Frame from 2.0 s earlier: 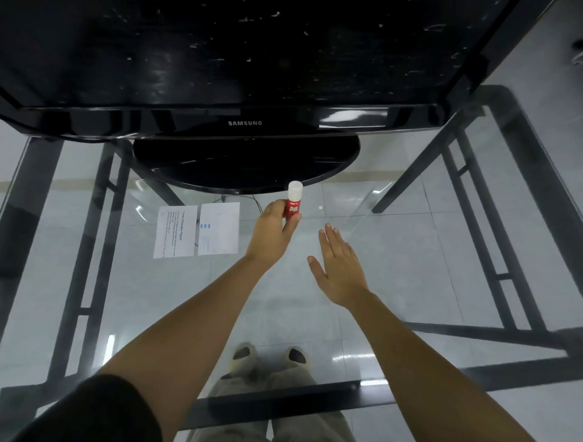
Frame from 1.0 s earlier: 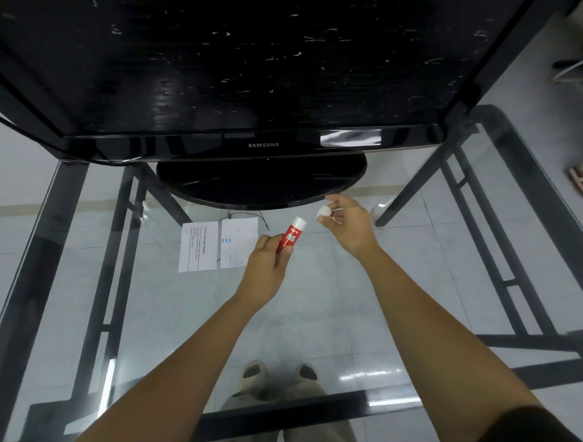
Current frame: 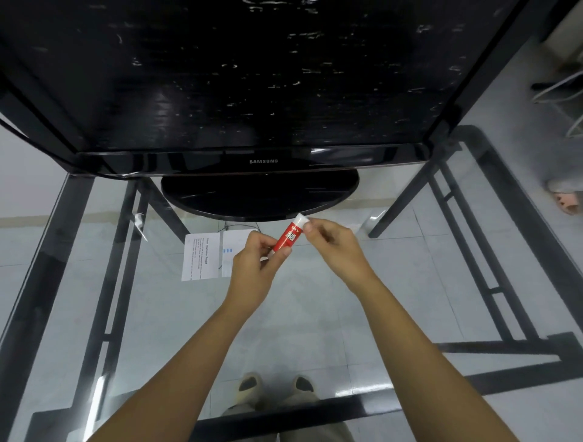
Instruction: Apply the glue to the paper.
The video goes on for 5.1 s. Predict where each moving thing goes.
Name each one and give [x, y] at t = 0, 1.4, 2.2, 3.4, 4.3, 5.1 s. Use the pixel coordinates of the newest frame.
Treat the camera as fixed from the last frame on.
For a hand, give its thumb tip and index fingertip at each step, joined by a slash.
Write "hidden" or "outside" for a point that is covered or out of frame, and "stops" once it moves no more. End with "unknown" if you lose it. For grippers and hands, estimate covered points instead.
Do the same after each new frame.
red and white glue stick: [289, 237] [277, 240] [275, 239] [226, 230] [235, 271] [248, 272]
paper with blue marks: [234, 248] [234, 248] [234, 248] [234, 248] [272, 282] [271, 275]
left hand: [288, 246]/[278, 244] [256, 250]/[264, 250] [254, 251]/[260, 250] [210, 247]/[214, 240] [222, 278]/[224, 274] [257, 282]/[253, 269]
right hand: [304, 226]/[299, 226] [283, 230]/[278, 232] [280, 230]/[276, 231] [270, 245]/[276, 236] [283, 305]/[278, 285] [281, 291]/[283, 263]

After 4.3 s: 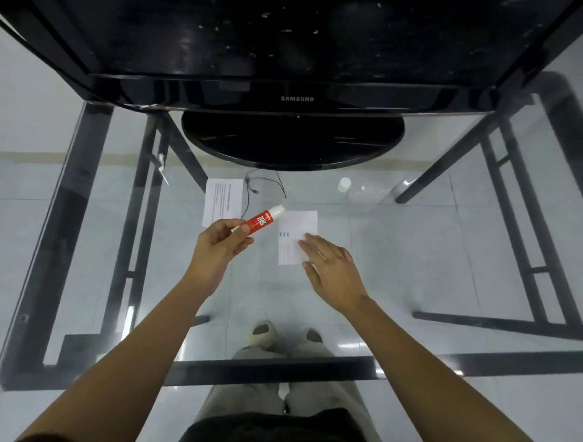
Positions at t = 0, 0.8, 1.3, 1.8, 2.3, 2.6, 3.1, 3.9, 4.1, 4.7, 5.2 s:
red and white glue stick: [259, 221] [273, 223] [273, 225] [283, 233] [285, 237] [280, 209] [284, 198] [296, 210] [291, 189] [306, 200] [305, 183]
paper with blue marks: [297, 237] [304, 224] stops
left hand: [245, 228]/[247, 224] [282, 235]/[278, 221] [284, 240]/[280, 224] [289, 245]/[286, 230] [290, 247]/[289, 232] [287, 221]/[284, 209] [289, 213]/[286, 198] [301, 219]/[298, 206] [298, 203]/[294, 190] [310, 208]/[307, 195] [311, 193]/[305, 179]
right hand: [307, 262]/[303, 240] [305, 247]/[309, 218] [301, 250]/[310, 218] [300, 250]/[310, 218] [301, 249]/[310, 217] [301, 248]/[309, 218] [302, 249]/[310, 218] [301, 250]/[310, 225] [301, 251]/[310, 229] stops

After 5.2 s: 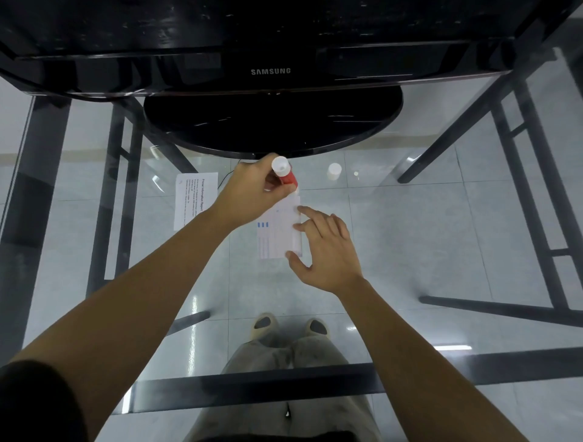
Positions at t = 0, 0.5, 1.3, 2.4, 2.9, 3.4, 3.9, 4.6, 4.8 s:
red and white glue stick: [285, 173] [274, 238] [283, 217] [290, 213] [281, 212] [280, 231] [268, 218] [261, 233] [243, 208]
left hand: [293, 185]/[285, 169] [283, 251]/[282, 233] [291, 237]/[291, 219] [295, 227]/[295, 212] [286, 223]/[283, 208] [285, 247]/[285, 232] [276, 239]/[274, 222] [267, 246]/[268, 229] [255, 222]/[251, 207]
right hand: [287, 252]/[296, 226] [298, 247]/[297, 216] [298, 251]/[298, 212] [297, 251]/[299, 206] stops

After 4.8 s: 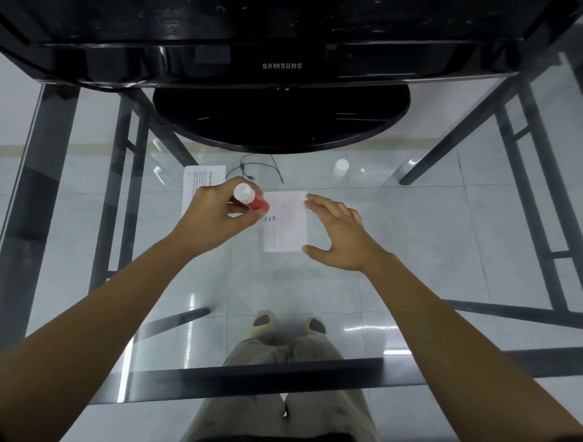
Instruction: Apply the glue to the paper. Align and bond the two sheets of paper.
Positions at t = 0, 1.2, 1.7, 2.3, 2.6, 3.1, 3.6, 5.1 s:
red and white glue stick: [252, 200] [330, 148] [328, 153] stops
paper with blue marks: [285, 221] [285, 221] [285, 221] [274, 224] [277, 224] [333, 211] [354, 208] [297, 228]
paper with black printed text: [201, 180] [201, 180] [201, 180] [198, 196] [211, 211] [259, 217] [291, 218] [287, 191]
left hand: [263, 214]/[260, 199] [336, 159]/[331, 141] [304, 171]/[299, 143] [204, 221]/[204, 208] [213, 233]/[211, 216] [259, 233]/[254, 217] [291, 233]/[281, 218] [276, 208]/[281, 215]
right hand: [303, 245]/[305, 200] [336, 214]/[353, 184] [336, 214]/[353, 185] [280, 240]/[313, 211] [283, 241]/[311, 210] [345, 225]/[343, 221] [358, 222]/[360, 208] [324, 211]/[326, 207]

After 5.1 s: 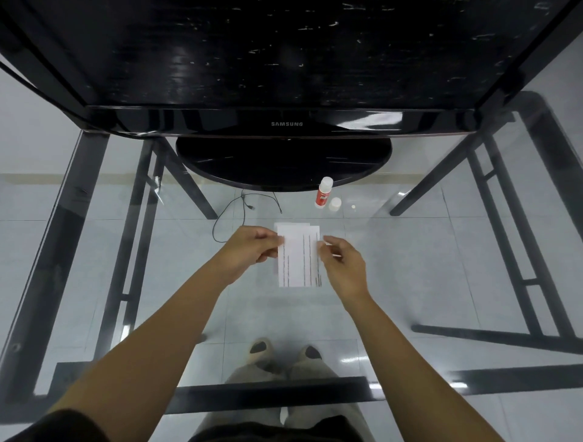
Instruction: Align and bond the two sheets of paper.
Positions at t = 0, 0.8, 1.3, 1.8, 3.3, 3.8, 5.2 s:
left hand: [281, 239]/[285, 245] [273, 231]/[271, 225] [274, 231]/[271, 228] [276, 232]/[268, 224] [288, 248]/[280, 221] [278, 275]/[286, 252] [289, 266]/[284, 237]
right hand: [321, 242]/[323, 238] [311, 233]/[311, 233] [311, 232]/[311, 234] [310, 232]/[312, 233] [301, 255]/[303, 226] stops

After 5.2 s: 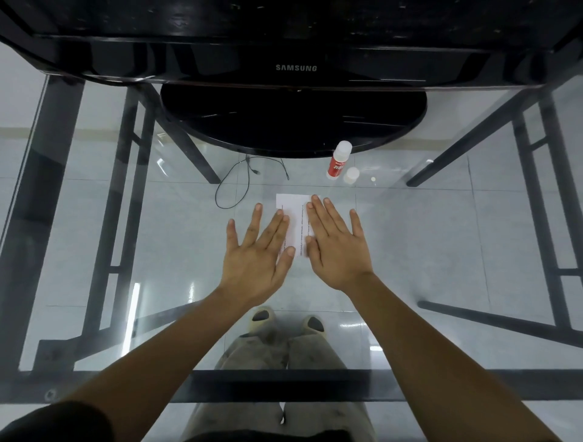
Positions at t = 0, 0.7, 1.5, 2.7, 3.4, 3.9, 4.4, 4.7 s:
left hand: [292, 250]/[287, 214] [289, 233]/[292, 202] [280, 229]/[280, 199] stops
right hand: [308, 235]/[312, 202] [310, 234]/[313, 202] [317, 250]/[318, 212] [312, 241]/[317, 204] [316, 220]/[328, 188] [306, 226]/[312, 193] stops

